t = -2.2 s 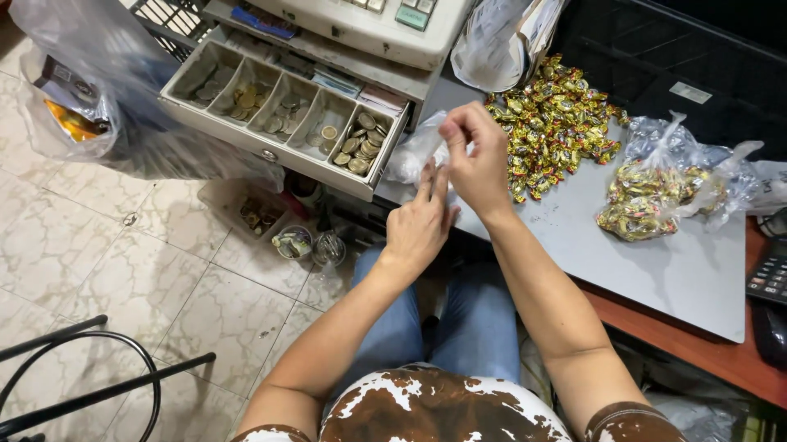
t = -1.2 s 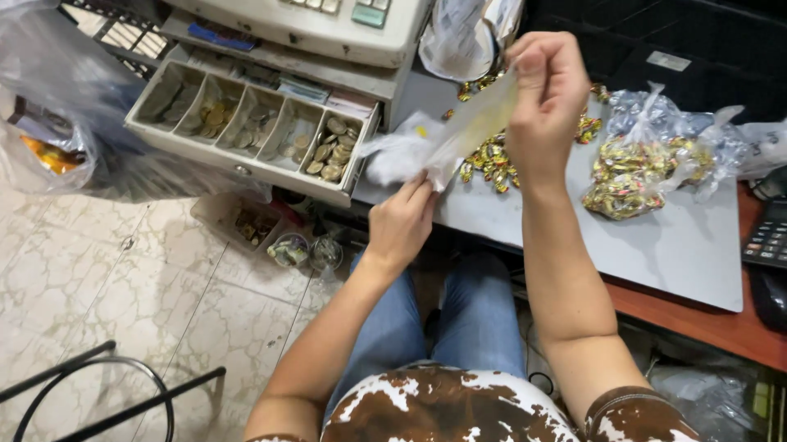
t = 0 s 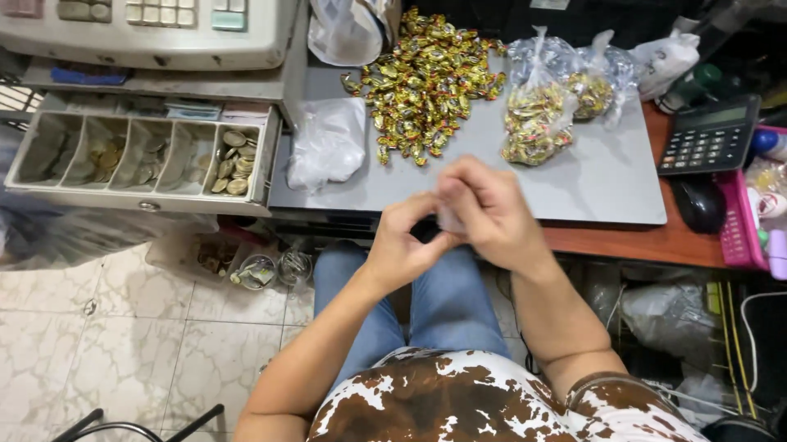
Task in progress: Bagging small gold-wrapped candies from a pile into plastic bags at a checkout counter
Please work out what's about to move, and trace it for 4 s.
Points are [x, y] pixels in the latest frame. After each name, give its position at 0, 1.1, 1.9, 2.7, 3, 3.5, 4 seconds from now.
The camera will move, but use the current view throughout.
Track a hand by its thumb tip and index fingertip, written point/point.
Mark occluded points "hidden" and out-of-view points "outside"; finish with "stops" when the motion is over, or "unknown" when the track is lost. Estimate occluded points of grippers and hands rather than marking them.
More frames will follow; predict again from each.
clear plastic bag: [450, 219] [489, 240] [497, 258] [475, 244] [466, 261] [472, 289] [477, 286]
left hand: [466, 234]/[457, 217] [482, 250]/[484, 227] [453, 245]/[440, 223] [404, 236]/[387, 219] [428, 245]/[418, 228] [476, 260]/[477, 232] [482, 272]/[474, 239]
right hand: [444, 183]/[441, 194] [499, 229]/[496, 229] [542, 266]/[564, 201] [552, 252]/[568, 224] [513, 265]/[531, 227] [490, 273]/[496, 241] [483, 279]/[498, 239]

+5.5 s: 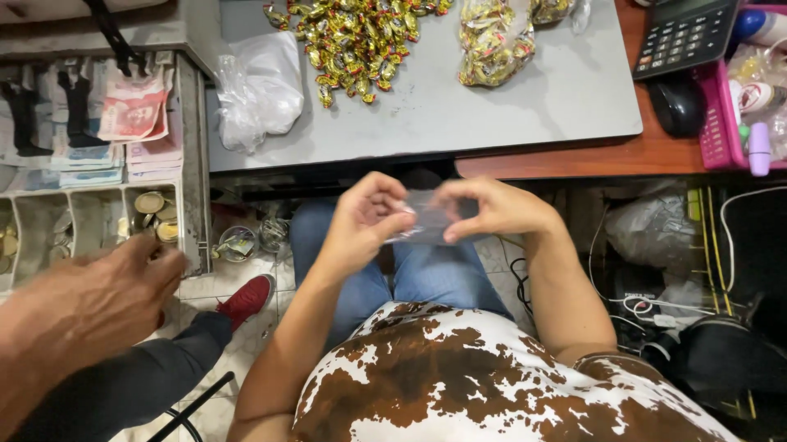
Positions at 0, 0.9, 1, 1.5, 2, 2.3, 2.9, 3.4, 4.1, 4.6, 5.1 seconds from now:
clear plastic bag: [423, 220] [396, 214] [391, 216] [412, 230] [378, 184] [375, 213] [371, 188] [378, 131] [374, 14] [384, 33] [368, 5]
handful of gold-wrapped candies: hidden hidden hidden hidden hidden [267, 12] outside [363, 38] hidden hidden hidden
left hand: [414, 218]/[400, 194] [344, 188]/[326, 182] [373, 200]/[358, 208] [417, 213]/[405, 227] [355, 211]/[375, 207] [336, 222]/[366, 199] [335, 189]/[358, 160] [347, 73]/[339, 37] [360, 10]/outside [378, 1]/outside outside
right hand: [446, 242]/[439, 212] [453, 211]/[469, 170] [444, 215]/[462, 175] [411, 228]/[428, 208] [403, 161]/[401, 133] [280, 17]/[280, 2] [313, 6]/[306, 1] [341, 47]/[329, 30] outside outside outside

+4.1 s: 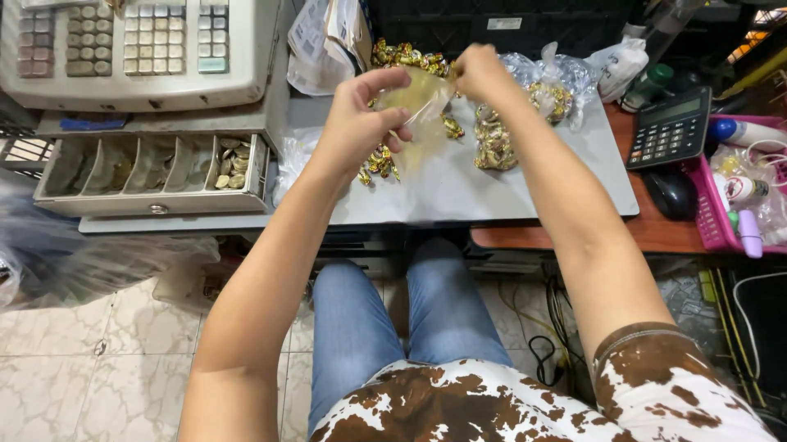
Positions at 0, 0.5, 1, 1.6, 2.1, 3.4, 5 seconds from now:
clear plastic bag: [417, 117] [422, 128] [413, 110] [407, 60] [408, 85] [401, 101] [400, 112]
handful of gold-wrapped candies: [454, 71] [424, 82] hidden hidden hidden hidden hidden
handful of gold-wrapped candies: hidden hidden hidden hidden [465, 0] [407, 12] hidden
left hand: [407, 114]/[408, 80] [420, 108]/[422, 68] [413, 93]/[410, 44] [400, 30]/outside [400, 58]/[396, 16] [399, 64]/[396, 23] [412, 76]/[412, 38]
right hand: [453, 84]/[454, 88] [430, 97]/[425, 93] [455, 52]/[434, 41] [416, 66]/[416, 66] outside outside unknown

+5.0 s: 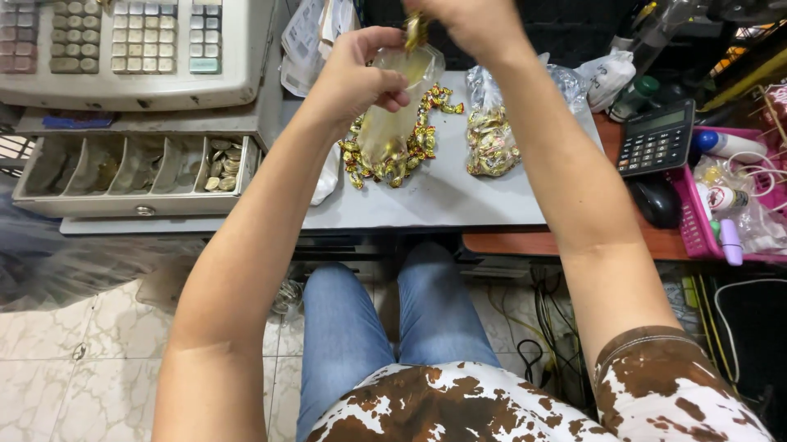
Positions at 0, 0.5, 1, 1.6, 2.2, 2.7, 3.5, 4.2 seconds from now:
handful of gold-wrapped candies: hidden hidden hidden hidden [437, 87] [423, 11] [385, 17] hidden
left hand: [406, 81]/[406, 43] [394, 65]/[390, 48] [390, 71]/[392, 38] [378, 73]/[368, 31] [373, 71]/[364, 32] [386, 87]/[385, 43] [385, 88]/[378, 41] [370, 86]/[361, 38]

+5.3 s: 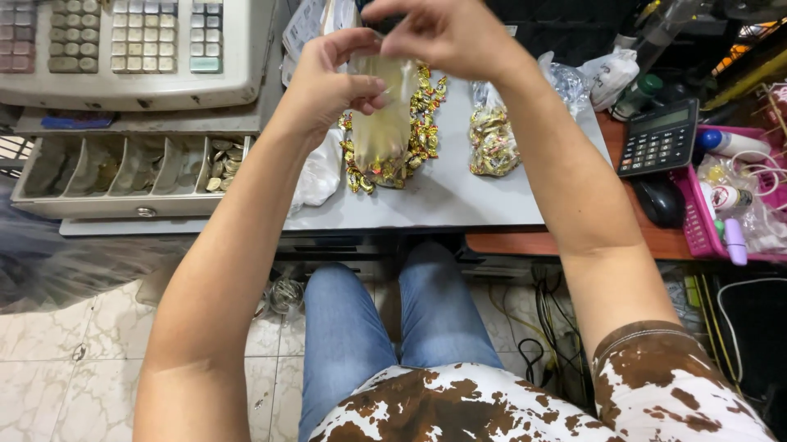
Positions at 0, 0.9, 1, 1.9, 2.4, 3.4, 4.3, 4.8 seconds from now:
clear plastic bag: [382, 124] [369, 114] [370, 113] [371, 119] [376, 124] [337, 250] [412, 312] [420, 316]
handful of gold-wrapped candies: hidden [402, 50] [398, 26] hidden hidden hidden hidden hidden
left hand: [382, 88]/[379, 45] [357, 85]/[350, 42] [359, 87]/[352, 44] [363, 91]/[354, 43] [376, 98]/[367, 45] [353, 249]/[375, 234] [397, 322]/[402, 319] [412, 317]/[422, 302]
right hand: [383, 47]/[378, 27] [407, 45]/[405, 52] [407, 16]/[408, 20] [439, 87]/[422, 74] [400, 39]/[422, 31] [413, 298]/[432, 313] [424, 321]/[417, 320] [424, 312]/[426, 294]

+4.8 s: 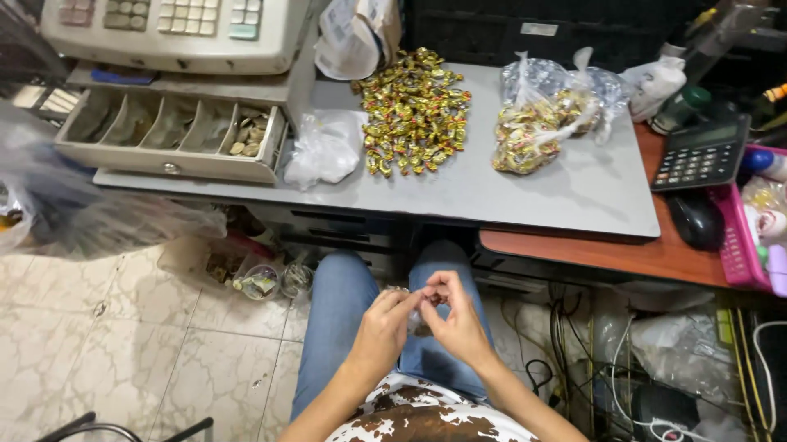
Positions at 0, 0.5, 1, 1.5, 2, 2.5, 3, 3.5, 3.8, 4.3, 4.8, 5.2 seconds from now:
clear plastic bag: [418, 307] [396, 299] [403, 294] [453, 304] [575, 164] [577, 173] stops
clear plastic bag: hidden hidden hidden hidden hidden [326, 135] [314, 118] [314, 119] [303, 125] [370, 59] [408, 231] [440, 264]
left hand: [409, 307]/[422, 293] [408, 311]/[406, 318] [418, 316]/[413, 305] [443, 296]/[448, 300] [412, 279]/[413, 273] [360, 170]/[332, 143] [354, 177]/[338, 158] [353, 172]/[343, 164] [353, 172]/[344, 166] [350, 175]/[343, 167] [329, 225]/[349, 193] [405, 270]/[408, 267]
right hand: [422, 303]/[427, 286] [414, 313]/[416, 306] [418, 305]/[418, 307] [432, 326]/[437, 280] [558, 169]/[581, 149] [342, 125]/[353, 115] [318, 100]/[323, 104] [318, 91]/[327, 86] [314, 157]/[310, 127] [398, 31]/[397, 33] [416, 181]/[426, 198] [460, 238]/[469, 249]

